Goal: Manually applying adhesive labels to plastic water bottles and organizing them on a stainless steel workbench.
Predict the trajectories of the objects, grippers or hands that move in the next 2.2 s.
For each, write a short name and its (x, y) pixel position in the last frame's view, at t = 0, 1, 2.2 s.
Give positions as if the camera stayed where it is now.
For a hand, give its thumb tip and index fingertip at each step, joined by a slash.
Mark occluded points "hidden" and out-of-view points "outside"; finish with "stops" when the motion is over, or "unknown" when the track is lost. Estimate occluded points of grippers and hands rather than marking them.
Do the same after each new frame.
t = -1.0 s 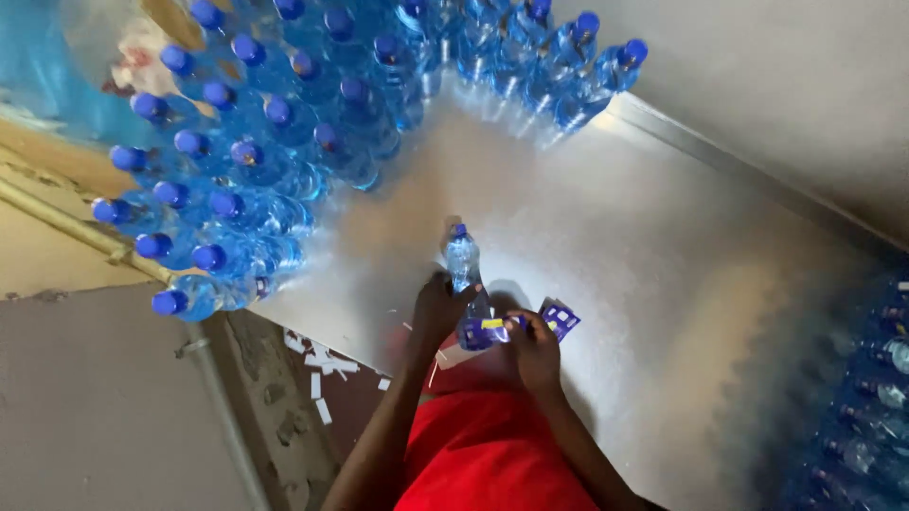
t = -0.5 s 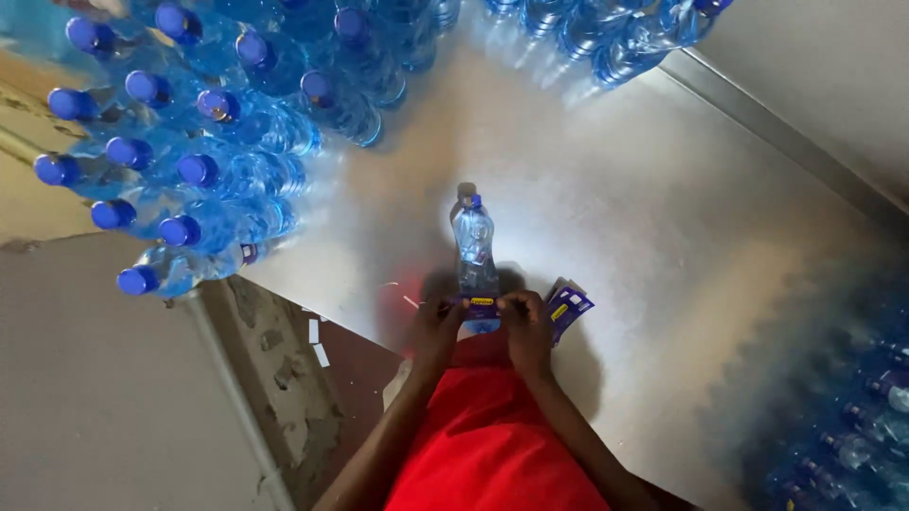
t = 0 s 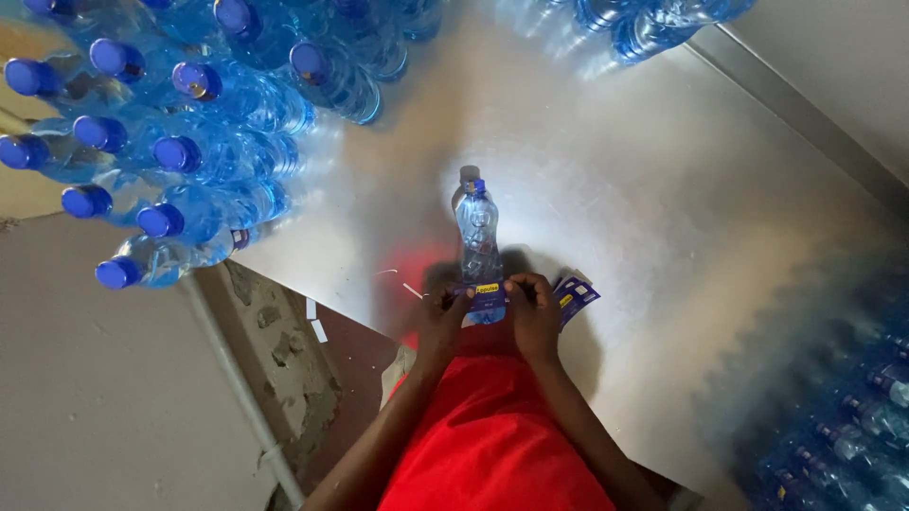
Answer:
clear water bottle with blue cap: (480, 254) (473, 251) (610, 339)
purple and yellow adhesive label: (486, 294) (476, 290) (564, 373)
left hand: (479, 281)/(480, 293) (458, 273)/(458, 279) (584, 373)/(597, 318)
right hand: (509, 281)/(511, 281) (495, 268)/(493, 260) (594, 337)/(598, 307)

